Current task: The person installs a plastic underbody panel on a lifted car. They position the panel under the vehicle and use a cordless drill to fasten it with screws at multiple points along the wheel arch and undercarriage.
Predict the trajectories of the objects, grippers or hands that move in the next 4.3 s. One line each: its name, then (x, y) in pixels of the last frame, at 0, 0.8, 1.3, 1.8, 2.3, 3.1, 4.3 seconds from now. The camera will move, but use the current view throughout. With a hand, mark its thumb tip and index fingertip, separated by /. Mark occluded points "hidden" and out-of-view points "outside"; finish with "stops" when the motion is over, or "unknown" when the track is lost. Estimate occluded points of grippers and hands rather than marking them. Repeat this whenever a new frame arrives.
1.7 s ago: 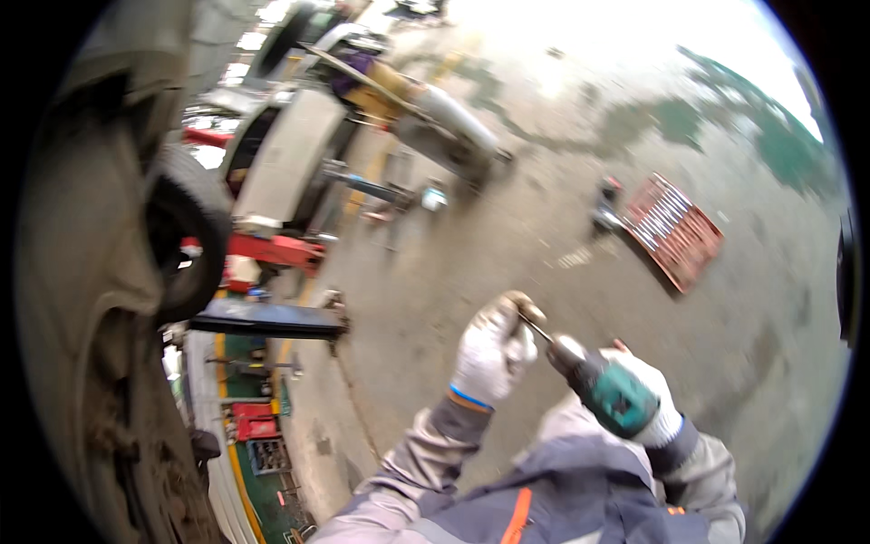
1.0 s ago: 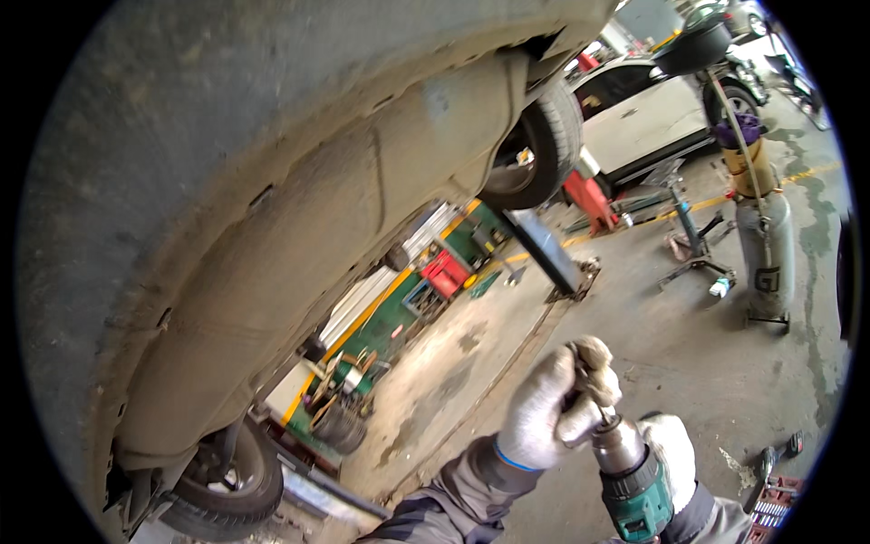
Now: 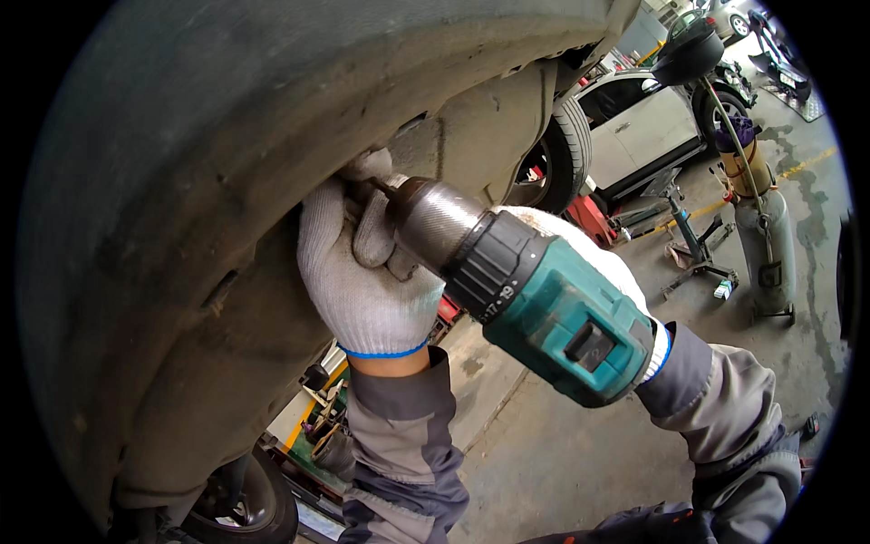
teal cordless drill: (537, 299) (562, 258) (584, 222) (558, 264) (674, 374) (695, 375) (713, 308)
left hand: (305, 168)/(342, 155) (366, 180)/(425, 134) (398, 134)/(435, 94) (439, 192)/(453, 155) (610, 404)/(613, 404) (635, 351)/(643, 351) (650, 262)/(658, 262)
right hand: (541, 277)/(495, 222) (551, 315)/(530, 209) (532, 310)/(528, 238) (588, 238)/(542, 195) (644, 417)/(640, 390) (682, 395)/(694, 358) (720, 316)/(712, 305)

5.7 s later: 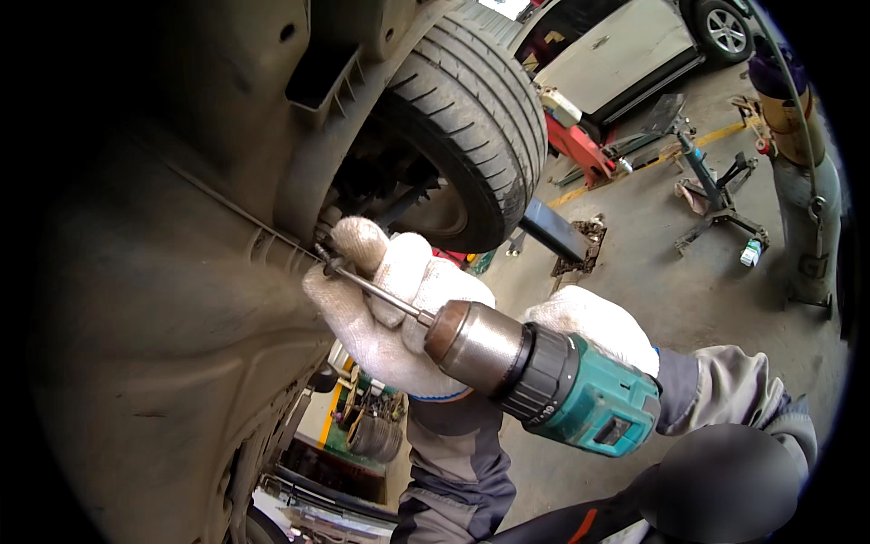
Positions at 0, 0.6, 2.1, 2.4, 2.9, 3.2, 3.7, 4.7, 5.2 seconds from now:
teal cordless drill: (557, 384) (468, 334) (389, 348) (384, 345) (391, 325) (388, 322) (394, 327) (527, 365) (521, 383)
small screw with washer: (330, 265) (296, 235) (252, 231) (247, 229) (254, 226) stops
left hand: (316, 277)/(350, 213) (298, 346)/(336, 292) (310, 335)/(331, 306) (305, 340)/(326, 307) (313, 336)/(337, 304) (380, 355)/(388, 332) (415, 349)/(427, 342) (412, 333)/(426, 329) (429, 330)/(437, 334)
right hand: (526, 367)/(509, 342) (455, 351)/(439, 298) (395, 336)/(376, 295) (393, 341)/(370, 288) (393, 339)/(367, 275) (396, 330)/(366, 272) (408, 311)/(378, 269) (535, 400)/(513, 355) (544, 368)/(511, 339)

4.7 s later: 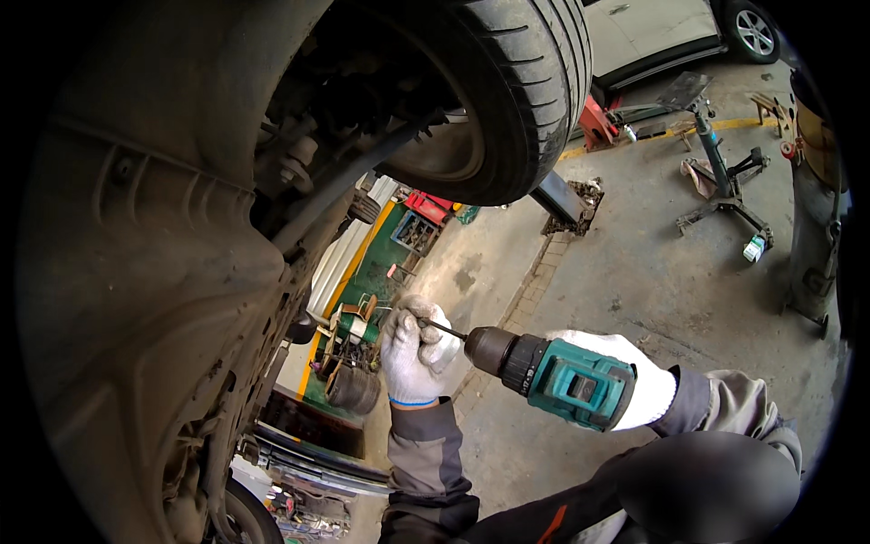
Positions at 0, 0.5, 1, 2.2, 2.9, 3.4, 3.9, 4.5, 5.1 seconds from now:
teal cordless drill: (557, 375) (545, 396) (401, 318) (369, 271) (355, 287) (360, 279) (362, 273) (439, 327) (664, 450)
left hand: (401, 318)/(418, 312) (422, 313)/(432, 316) (268, 234)/(270, 204) (241, 222)/(250, 192) (238, 229)/(248, 199) (252, 225)/(265, 198) (253, 217)/(264, 194) (395, 258)/(422, 264) (613, 314)/(628, 307)
right hand: (564, 421)/(540, 360) (573, 374)/(539, 337) (405, 326)/(378, 264) (389, 249)/(357, 213) (374, 266)/(342, 227) (374, 260)/(350, 225) (362, 282)/(348, 233) (440, 329)/(425, 276) (646, 474)/(663, 425)

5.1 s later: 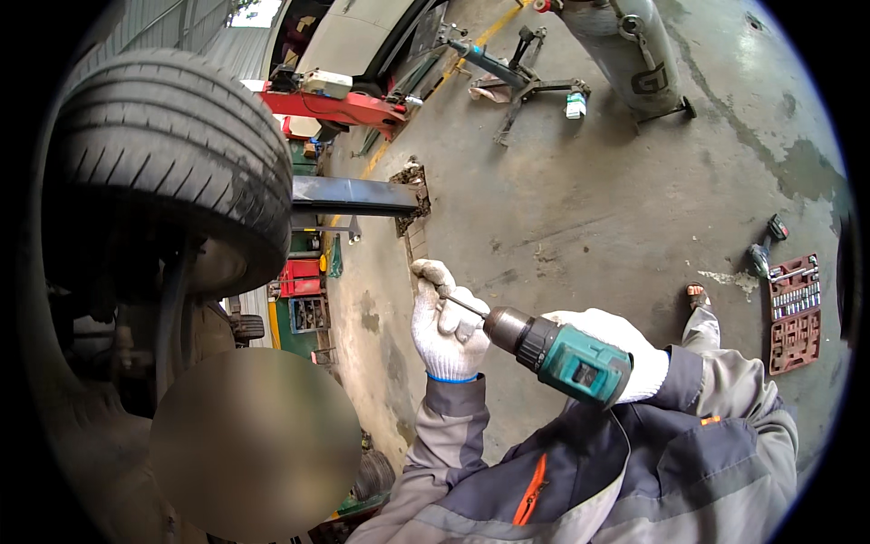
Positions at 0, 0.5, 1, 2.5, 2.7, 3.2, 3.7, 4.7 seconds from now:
teal cordless drill: (564, 356) (637, 294) (580, 351) hidden hidden hidden hidden (721, 525)
left hand: (417, 281)/(418, 267) (433, 225)/(440, 193) (331, 306)/(351, 258) unknown
right hand: (564, 390)/(540, 337) (627, 318)/(605, 280) (583, 323)/(553, 284) unknown

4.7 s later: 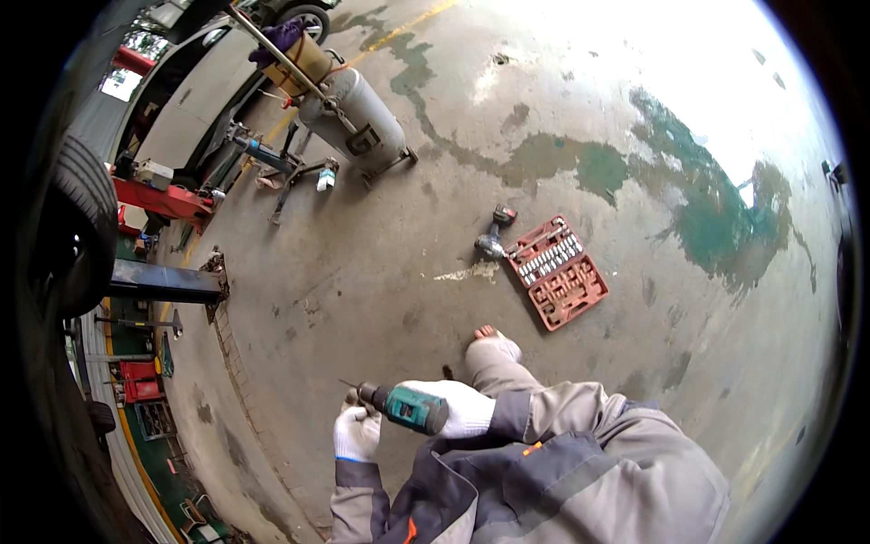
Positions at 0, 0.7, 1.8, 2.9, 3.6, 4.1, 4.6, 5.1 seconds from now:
teal cordless drill: (405, 405) (628, 416) outside hidden hidden hidden hidden hidden
left hand: (361, 411)/(354, 394) (511, 411)/(532, 411) outside unknown
right hand: (419, 423)/(398, 399) (639, 436)/(609, 411) outside unknown

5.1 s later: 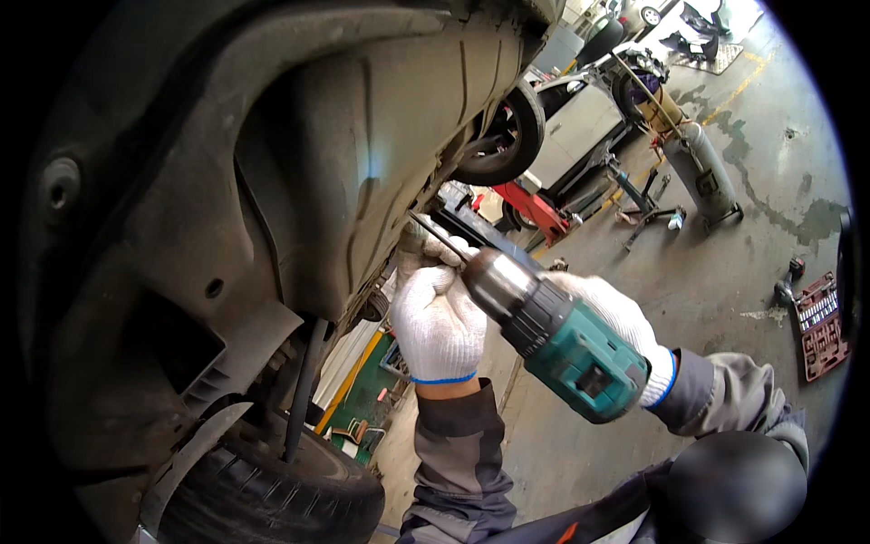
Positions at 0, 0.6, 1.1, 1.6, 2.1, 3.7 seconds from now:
teal cordless drill: (564, 347) (545, 422) (518, 398) (414, 365) (402, 350) (657, 483)
left hand: (429, 259)/(428, 229) (384, 322)/(404, 304) (382, 314)/(406, 298) (273, 277)/(293, 259) (288, 280)/(310, 273) outside
right hand: (547, 316)/(526, 290) (541, 400)/(520, 382) (541, 376)/(516, 349) (431, 356)/(400, 305) (428, 335)/(396, 293) (656, 505)/(649, 482)

